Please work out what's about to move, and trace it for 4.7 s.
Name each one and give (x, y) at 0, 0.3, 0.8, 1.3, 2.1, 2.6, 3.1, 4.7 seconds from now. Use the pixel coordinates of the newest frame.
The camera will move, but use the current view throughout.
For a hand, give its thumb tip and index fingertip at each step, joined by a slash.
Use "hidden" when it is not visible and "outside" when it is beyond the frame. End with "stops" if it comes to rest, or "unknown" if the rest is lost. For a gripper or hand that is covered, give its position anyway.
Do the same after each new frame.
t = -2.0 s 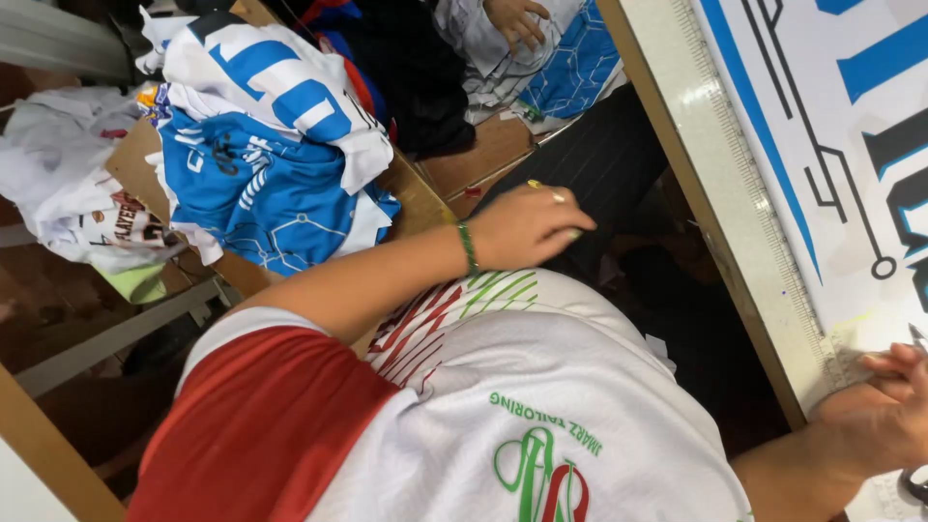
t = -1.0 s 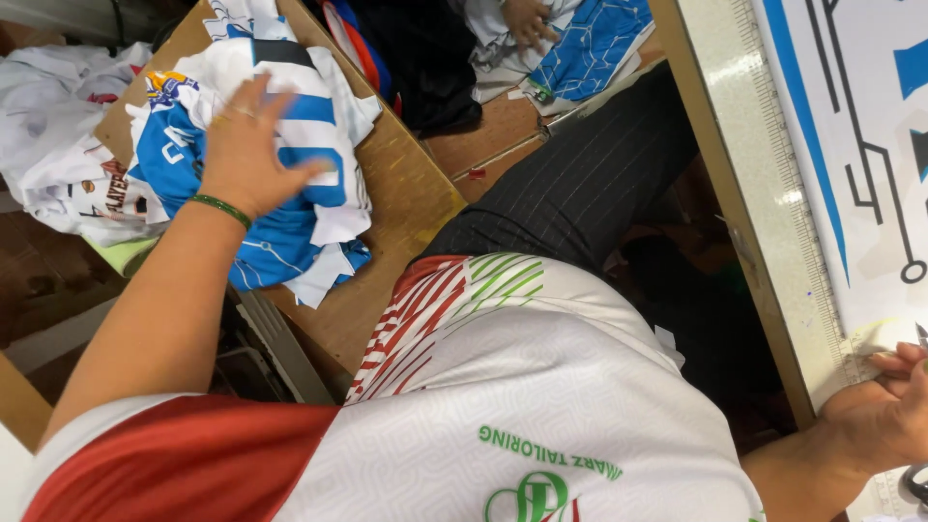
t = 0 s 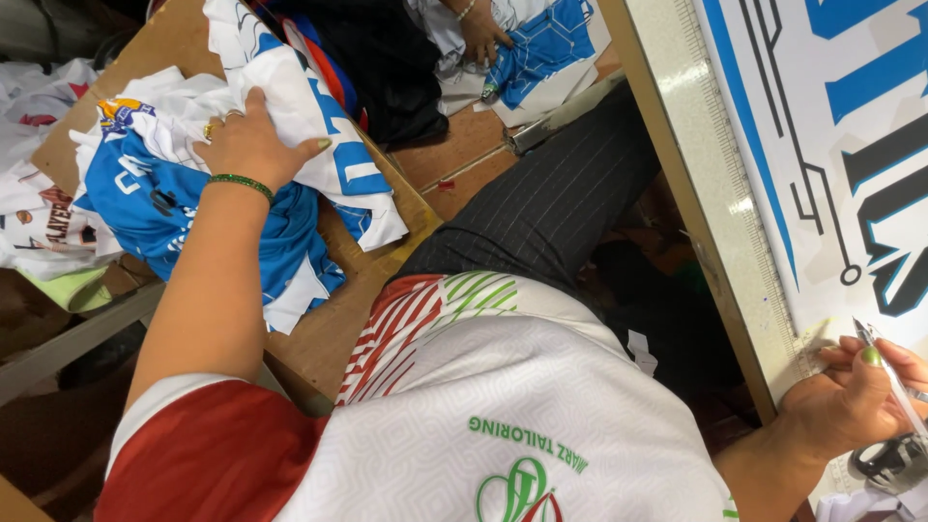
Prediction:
white fabric piece with blue lettering: (316, 128) (309, 133) (346, 171) (392, 195) (437, 141) (429, 106) (490, 105) (511, 101)
clear ballpoint pen: (896, 383) (881, 348) (866, 341) (863, 329) (882, 353) (896, 365) (910, 401) (909, 401)
left hand: (326, 142)/(256, 95) (307, 126)/(223, 77) (332, 188)/(332, 150) (395, 219)/(385, 186) (446, 138)/(446, 126) (432, 95)/(368, 60) (498, 83)/(485, 73) (509, 93)/(509, 80)
right hand: (867, 358)/(881, 353) (871, 353)/(875, 343) (866, 348)/(868, 340) (867, 344)/(858, 347) (869, 349)/(875, 341) (866, 343)/(879, 336) (870, 351)/(884, 348) (869, 349)/(881, 351)

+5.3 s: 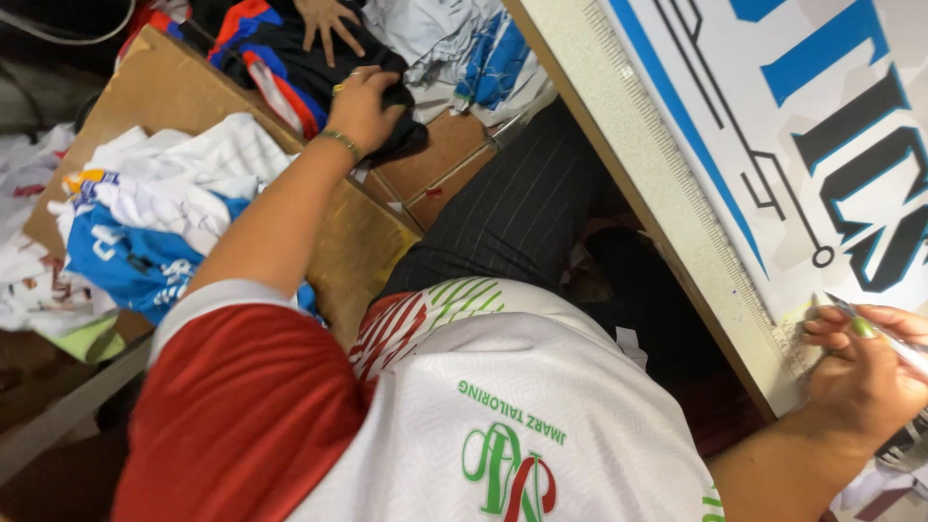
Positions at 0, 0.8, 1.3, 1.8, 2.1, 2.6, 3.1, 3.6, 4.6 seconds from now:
blue and white jersey with orange logo: (145, 249) (218, 279) (282, 271) (401, 275) stops
clear ballpoint pen: (887, 339) hidden hidden outside outside outside (864, 311) (838, 296) outside
blue and white ROBOTICS jersey panel: (798, 123) (798, 123) (798, 123) (798, 123) (818, 102) (823, 107) (824, 111) (828, 106) (895, 128)
left hand: (398, 105)/(393, 72) (206, 221)/(133, 222) (255, 216)/(210, 205) (624, 31)/outside (815, 122)/(881, 29) (793, 167)/(849, 32) (795, 172)/(851, 28) (782, 165)/(856, 27) (789, 166)/(854, 29)

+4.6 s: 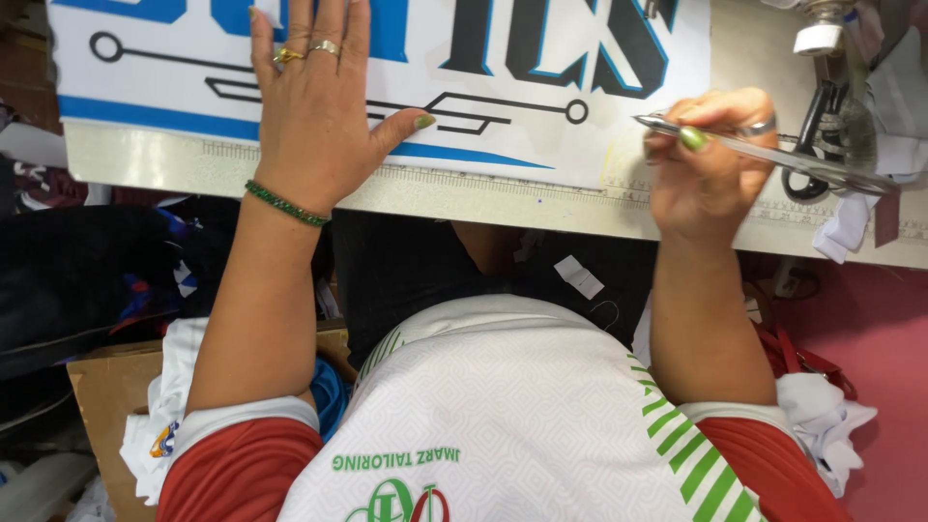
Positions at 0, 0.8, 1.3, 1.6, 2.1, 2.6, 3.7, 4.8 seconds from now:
clear ballpoint pen: (761, 152) (733, 203) (730, 205) (719, 207) (802, 182) (909, 70) hidden hidden
blue and white ROBOTICS jersey panel: (384, 75) (442, 52) (467, 32) (467, 32) (467, 32) (467, 32) (318, 94) (378, 154)
left hand: (436, 108)/outside (439, 107)/outside (439, 109)/outside (438, 108)/outside (443, 109)/outside (616, 67)/(622, 8) (624, 29)/(629, 41) unknown
right hand: (683, 131)/(695, 122) (652, 181)/(654, 177) (645, 185)/(649, 182) (640, 188)/(637, 187) (735, 179)/(743, 169) (922, 120)/(922, 83) (850, 33)/outside (600, 231)/(592, 205)

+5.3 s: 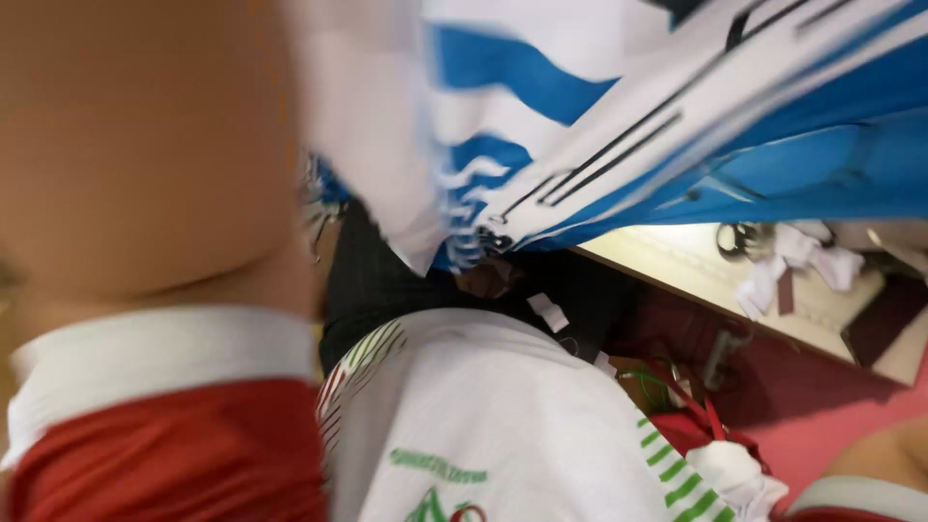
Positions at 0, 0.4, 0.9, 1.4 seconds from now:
blue and white ROBOTICS jersey panel: (594, 130) (574, 152) (562, 165) (607, 164)

